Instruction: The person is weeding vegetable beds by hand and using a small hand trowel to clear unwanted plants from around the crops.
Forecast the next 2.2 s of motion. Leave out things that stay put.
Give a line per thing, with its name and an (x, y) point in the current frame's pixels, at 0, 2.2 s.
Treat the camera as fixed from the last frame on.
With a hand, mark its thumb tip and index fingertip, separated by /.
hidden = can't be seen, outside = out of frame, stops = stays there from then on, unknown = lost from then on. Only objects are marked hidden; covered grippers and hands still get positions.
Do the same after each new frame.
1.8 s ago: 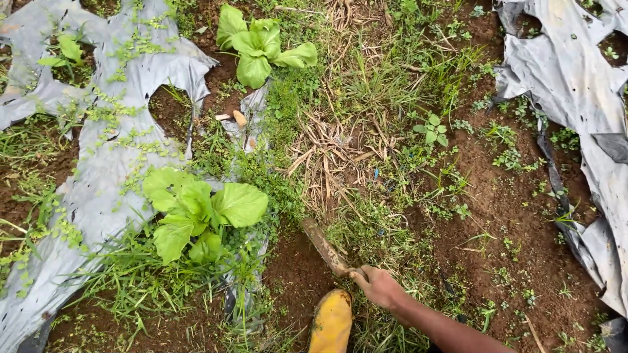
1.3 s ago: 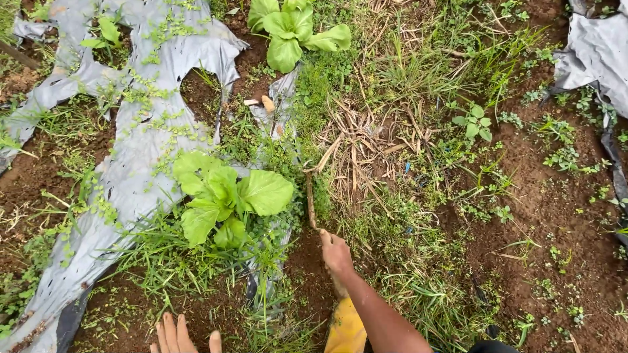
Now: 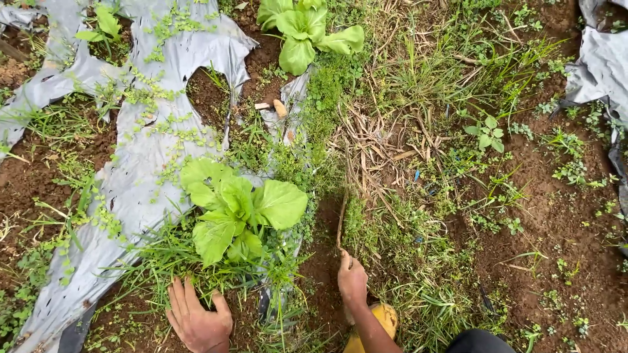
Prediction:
right hand: (344, 254)/(337, 266) (298, 231)/(296, 242)

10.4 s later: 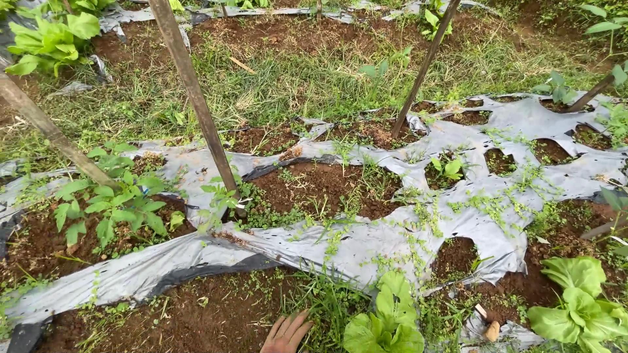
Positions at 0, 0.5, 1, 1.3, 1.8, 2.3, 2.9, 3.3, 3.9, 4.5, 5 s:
left hand: (315, 347)/(314, 318) (311, 349)/(313, 324) (306, 338)/(316, 316) (312, 341)/(304, 337) (333, 304)/(325, 284) (332, 309)/(330, 293) (330, 298)/(323, 294) (329, 296)/(325, 283) (331, 290)/(329, 277) (332, 291)/(327, 288) (332, 294)/(328, 286)

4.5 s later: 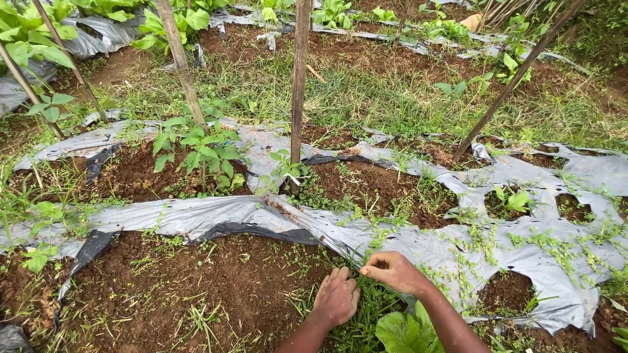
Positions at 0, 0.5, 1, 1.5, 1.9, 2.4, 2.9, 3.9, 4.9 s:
left hand: (359, 289)/(354, 287) (358, 293)/(354, 286) (356, 296)/(350, 294) (353, 260)/(355, 265) (346, 282)/(345, 275) (354, 279)/(344, 289) (355, 285)/(346, 295) (354, 283)/(339, 293) (352, 282)/(345, 298)
right hand: (362, 270)/(368, 276) (378, 249)/(377, 262) (371, 272)/(373, 251) (375, 267)/(374, 251) (375, 262)/(374, 251) (377, 271)/(373, 258) (370, 273)/(368, 270) (356, 272)/(363, 267) (477, 288)/(422, 289)

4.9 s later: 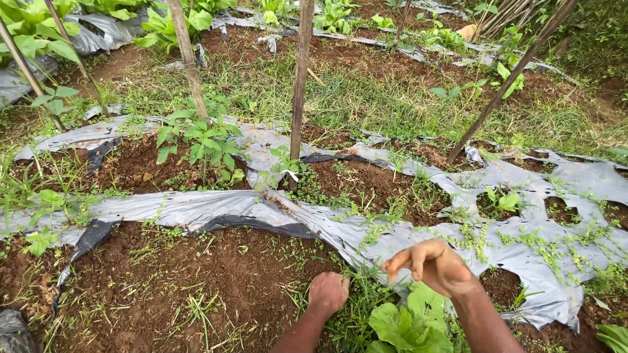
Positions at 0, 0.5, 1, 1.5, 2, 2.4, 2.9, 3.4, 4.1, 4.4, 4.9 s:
left hand: (347, 278)/(340, 294) (349, 279)/(342, 297) (358, 302)/(342, 314) (343, 292)/(330, 298) (354, 282)/(350, 302) (364, 293)/(349, 296) (350, 308)/(340, 315) (355, 309)/(341, 316) (352, 311)/(337, 317) (353, 308)/(339, 303) (353, 309)/(338, 302)
right hand: (465, 273)/(414, 277) (362, 282)/(360, 269) (363, 298)/(353, 277) (366, 281)/(368, 289) (369, 289)/(374, 282) (374, 287)/(374, 291) (368, 286)/(370, 279) (364, 281)/(372, 283) (363, 285)/(368, 278) (365, 286)/(370, 278) (358, 288)/(377, 283)

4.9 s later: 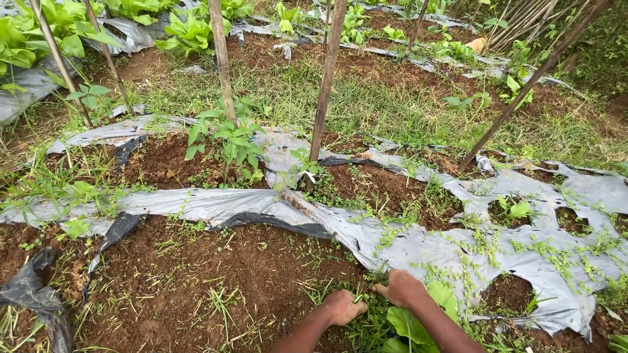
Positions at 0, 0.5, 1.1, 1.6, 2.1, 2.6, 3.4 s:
clump of grassy weeds: (380, 281) (381, 282) (382, 277) (389, 279) (408, 259) (394, 267) (372, 283)
left hand: (368, 306)/(352, 300) (372, 303)/(347, 309) (365, 304)/(352, 314) (367, 304)/(353, 312) (366, 305)/(351, 315) (365, 310)/(354, 321) (357, 321)/(344, 335)
right hand: (372, 287)/(390, 284) (374, 283)/(386, 283) (377, 280)/(381, 277) (381, 281)/(386, 274) (392, 257)/(402, 260) (381, 267)/(386, 266) (369, 275)/(372, 271)

